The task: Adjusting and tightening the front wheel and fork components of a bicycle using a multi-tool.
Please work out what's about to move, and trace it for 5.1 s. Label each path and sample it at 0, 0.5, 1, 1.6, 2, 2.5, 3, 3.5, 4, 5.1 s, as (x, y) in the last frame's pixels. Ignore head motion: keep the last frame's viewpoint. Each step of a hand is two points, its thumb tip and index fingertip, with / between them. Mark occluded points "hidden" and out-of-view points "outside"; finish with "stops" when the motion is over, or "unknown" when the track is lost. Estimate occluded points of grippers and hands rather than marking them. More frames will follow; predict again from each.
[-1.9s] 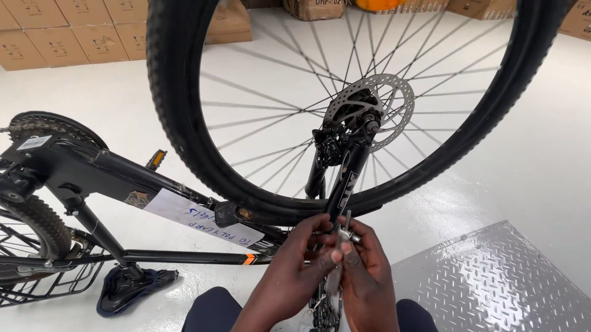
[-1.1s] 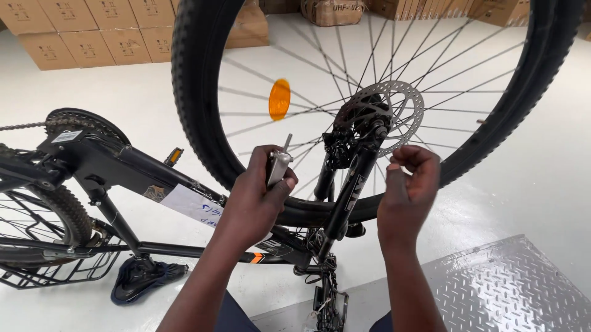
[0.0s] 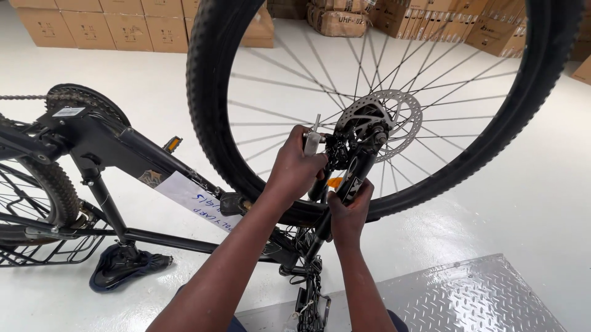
silver folding multi-tool: (312, 141) (310, 141) (309, 136) (312, 133) (313, 137) (309, 143) (322, 142) (296, 135) (323, 136) (316, 138)
left hand: (321, 160)/(318, 139) (318, 159)/(320, 139) (315, 156)/(322, 139) (314, 156)/(321, 139) (317, 158)/(321, 138) (316, 160)/(317, 143) (328, 140)/(333, 132) (323, 141)/(331, 138) (322, 140)/(327, 134) (325, 147)/(310, 136)
right hand: (334, 192)/(359, 175) (333, 198)/(351, 176) (334, 190)/(343, 176) (373, 164)/(359, 154) (382, 150)/(349, 147) (379, 154)/(349, 155) (378, 153)/(351, 153) (380, 153)/(355, 159) (378, 153)/(353, 160) (380, 156)/(354, 164)

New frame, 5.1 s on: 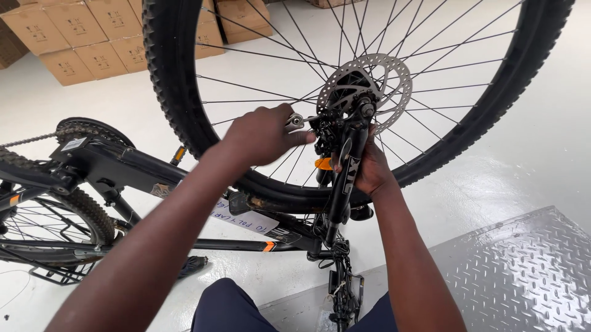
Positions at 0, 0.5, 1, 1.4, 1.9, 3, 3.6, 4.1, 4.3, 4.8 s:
silver folding multi-tool: (292, 123) (290, 120) (291, 122) (289, 125) (270, 134) (292, 122) (292, 119) stops
left hand: (301, 131)/(287, 122) (295, 134)/(283, 141) (290, 133)/(285, 119) (297, 132)/(283, 126) (305, 118)/(297, 140) (303, 120)/(292, 136) (303, 136)/(287, 114) (310, 115)/(287, 126) (311, 109)/(292, 131) (312, 112)/(284, 135)
right hand: (371, 127)/(344, 142) (369, 132)/(342, 143) (371, 131)/(342, 147) (373, 129)/(342, 149) (364, 152)/(336, 154) (444, 113)/(427, 121) (407, 120)/(407, 120) (394, 127)/(402, 115) (395, 126)/(410, 106) (438, 114)/(448, 112)

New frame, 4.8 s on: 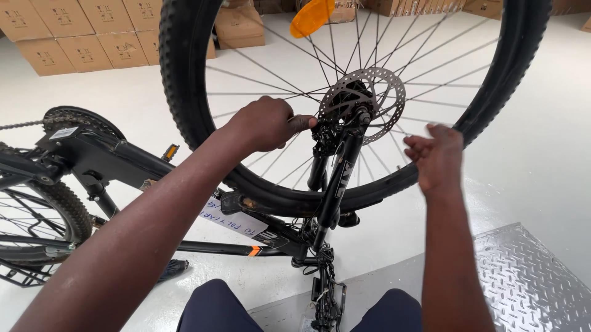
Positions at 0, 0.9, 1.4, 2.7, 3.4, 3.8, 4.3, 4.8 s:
silver folding multi-tool: (300, 122) (277, 131) (293, 124) (293, 127) (293, 129) (293, 127) stops
left hand: (316, 117)/(287, 138) (297, 125)/(290, 135) (290, 133)/(291, 121) (286, 140)/(286, 125) (287, 143)/(283, 126) (293, 137)/(285, 126) (300, 134)/(286, 127) (300, 133)/(287, 129)
right hand: (429, 129)/(437, 128) (403, 156)/(401, 147) (388, 165)/(384, 158) (415, 145)/(415, 145) (411, 164)/(402, 163) (397, 173)/(389, 172) (394, 167)/(388, 165) (392, 163)/(387, 160)

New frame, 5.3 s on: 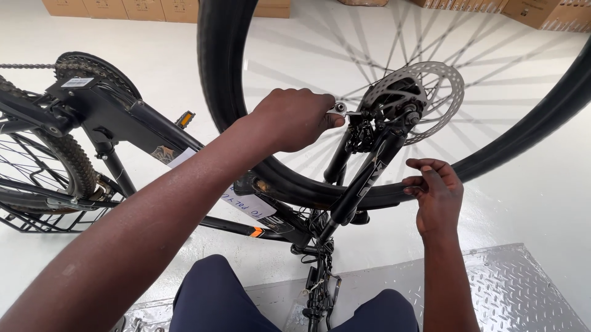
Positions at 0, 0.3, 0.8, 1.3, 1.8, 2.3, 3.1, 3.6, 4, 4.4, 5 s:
silver folding multi-tool: (336, 111) (327, 119) (312, 118) (340, 113) (340, 107) (349, 115) (336, 112) stops
left hand: (342, 117)/(324, 112) (346, 108)/(324, 129) (345, 104)/(327, 133) (348, 113)/(315, 117) (331, 121)/(332, 101) (324, 100)/(341, 103) (344, 106)/(347, 111) (331, 115)/(343, 109) stops
right hand: (425, 169)/(420, 163) (426, 169)/(421, 164) (422, 173)/(415, 169) (421, 180)/(415, 178) (423, 189)/(417, 185) (417, 190)/(411, 187) (420, 194)/(413, 190) (429, 204)/(422, 199) (427, 205)/(420, 201) (477, 156)/(473, 158) (564, 145)/(548, 145)

